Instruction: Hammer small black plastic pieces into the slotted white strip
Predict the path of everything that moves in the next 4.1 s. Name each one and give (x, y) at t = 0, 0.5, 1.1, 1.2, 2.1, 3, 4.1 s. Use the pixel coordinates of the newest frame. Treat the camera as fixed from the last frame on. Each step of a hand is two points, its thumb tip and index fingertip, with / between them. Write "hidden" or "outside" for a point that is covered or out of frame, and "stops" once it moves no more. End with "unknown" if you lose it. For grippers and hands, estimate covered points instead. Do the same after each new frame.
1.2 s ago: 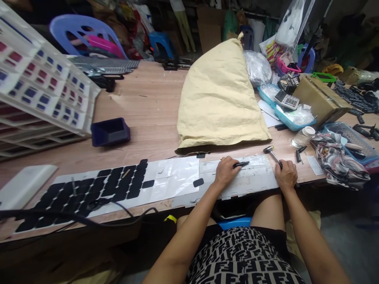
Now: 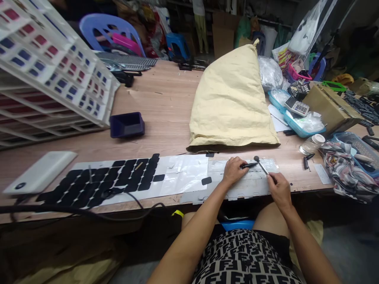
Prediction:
small metal hammer: (264, 168) (281, 163) (281, 162) (282, 161) (281, 161) (259, 172) (279, 161)
black plastic piece: (249, 165) (255, 179) hidden hidden hidden hidden hidden
black plastic piece: hidden hidden hidden hidden (243, 164) (246, 166) (260, 214)
left hand: (247, 168)/(247, 165) (251, 183)/(253, 180) (246, 216)/(249, 209) (243, 189)/(246, 188) (243, 165)/(242, 163) (247, 168)/(247, 165) (252, 213)/(256, 209)
right hand: (270, 176)/(268, 174) (285, 169)/(286, 168) (286, 169)/(286, 168) (286, 169)/(286, 168) (285, 170)/(286, 168) (265, 179)/(262, 178) (283, 168)/(284, 167)

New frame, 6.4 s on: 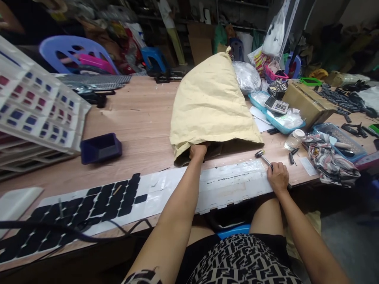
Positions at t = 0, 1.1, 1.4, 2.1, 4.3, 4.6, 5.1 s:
small metal hammer: (265, 160) (249, 172) (247, 172) (269, 159) stops
black plastic piece: hidden hidden hidden hidden hidden (219, 158) (232, 170)
left hand: (210, 144)/(203, 147) (234, 171)/(234, 168) (235, 171)/(235, 167) (237, 180)/(238, 175) (218, 149)/(212, 149) (219, 161)/(217, 162) (234, 172)/(231, 169)
right hand: (271, 168)/(272, 166) (255, 179)/(252, 177) (252, 179)/(249, 177) (274, 167)/(275, 165) stops

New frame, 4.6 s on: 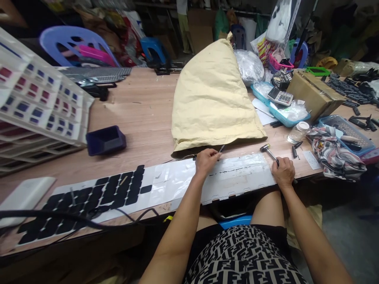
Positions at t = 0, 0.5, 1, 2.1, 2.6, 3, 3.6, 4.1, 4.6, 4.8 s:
small metal hammer: (271, 155) (271, 154) (249, 165) (268, 152) (267, 152) (267, 153) (267, 153) (268, 154) (255, 165) (250, 165)
black plastic piece: (220, 151) (234, 162) (234, 161) (236, 167) hidden hidden hidden hidden hidden hidden
left hand: (220, 153)/(219, 155) (235, 165)/(233, 161) (235, 163)/(234, 161) (238, 171)/(239, 168) (241, 211)/(245, 202) (212, 154)/(214, 155) (211, 145)/(207, 147) (236, 168)/(236, 163) stops
right hand: (276, 162)/(277, 160) (277, 161)/(276, 160) (255, 172)/(253, 170) (273, 160)/(273, 158) (272, 160)/(273, 158) (272, 160)/(273, 158) (272, 160)/(273, 159) (273, 162)/(273, 158) (260, 171)/(258, 168) (256, 173)/(252, 171)

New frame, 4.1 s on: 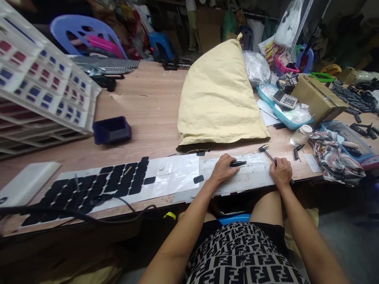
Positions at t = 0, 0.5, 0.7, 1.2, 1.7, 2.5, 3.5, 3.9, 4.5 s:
small metal hammer: (269, 155) (257, 164) (253, 164) (247, 166) (272, 154) (272, 154) (271, 154) (271, 155) (249, 166)
black plastic piece: hidden hidden hidden hidden hidden hidden (227, 162) (237, 161) (236, 161)
left hand: (238, 166)/(238, 161) (240, 165)/(240, 162) (240, 164)/(240, 162) (240, 164)/(239, 162) (240, 165)/(240, 162) (240, 194)/(241, 193) (228, 163)/(225, 162) (236, 164)/(236, 162) (237, 163)/(238, 161)
right hand: (274, 163)/(275, 160) (263, 170)/(260, 168) (258, 172)/(254, 170) (255, 173)/(251, 171) (277, 162)/(277, 160) (276, 162)/(277, 160) (276, 163)/(277, 160) (276, 163)/(276, 160) (256, 173)/(252, 171)

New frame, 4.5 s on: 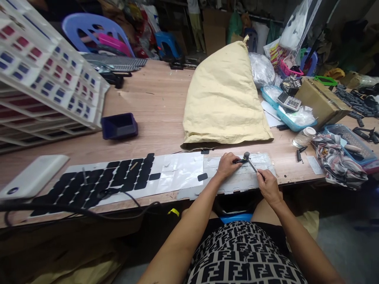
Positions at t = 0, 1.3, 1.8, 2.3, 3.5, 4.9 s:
small metal hammer: (253, 166) (278, 153) (278, 153) (278, 153) (277, 155) (247, 165)
black plastic piece: (240, 161) (246, 205) hidden hidden hidden hidden
left hand: (241, 163)/(241, 161) (245, 208)/(245, 205) (247, 210)/(250, 205) (227, 132)/(229, 130) (224, 143)/(222, 140) (242, 163)/(241, 160)
right hand: (259, 173)/(256, 171) (282, 161)/(283, 159) (282, 161)/(283, 158) (282, 161)/(282, 158) (281, 162)/(281, 160) (254, 173)/(251, 171)

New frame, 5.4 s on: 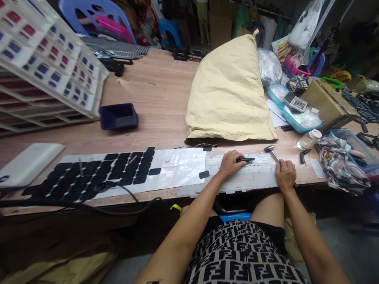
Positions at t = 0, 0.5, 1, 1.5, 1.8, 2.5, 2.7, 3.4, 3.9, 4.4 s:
small metal hammer: (275, 155) (274, 155) (275, 156) (274, 156) (274, 156) (273, 157) (273, 159) (255, 167) (274, 156) (274, 156)
black plastic piece: (246, 159) (244, 205) hidden hidden hidden hidden hidden hidden hidden hidden
left hand: (245, 162)/(244, 159) (242, 210)/(245, 204) (217, 139)/(217, 141) (220, 142)/(217, 142) (224, 147)/(220, 147) (242, 163)/(241, 161) (244, 163)/(244, 160) (245, 163)/(245, 160) (246, 163)/(245, 160) (241, 208)/(243, 202)
right hand: (280, 164)/(279, 161) (279, 164)/(279, 162) (278, 164)/(279, 162) (278, 165)/(279, 162) (278, 165)/(279, 162) (279, 165)/(278, 163) (277, 168)/(274, 165) (261, 176)/(258, 172) (279, 164)/(279, 162) (279, 165)/(279, 162)

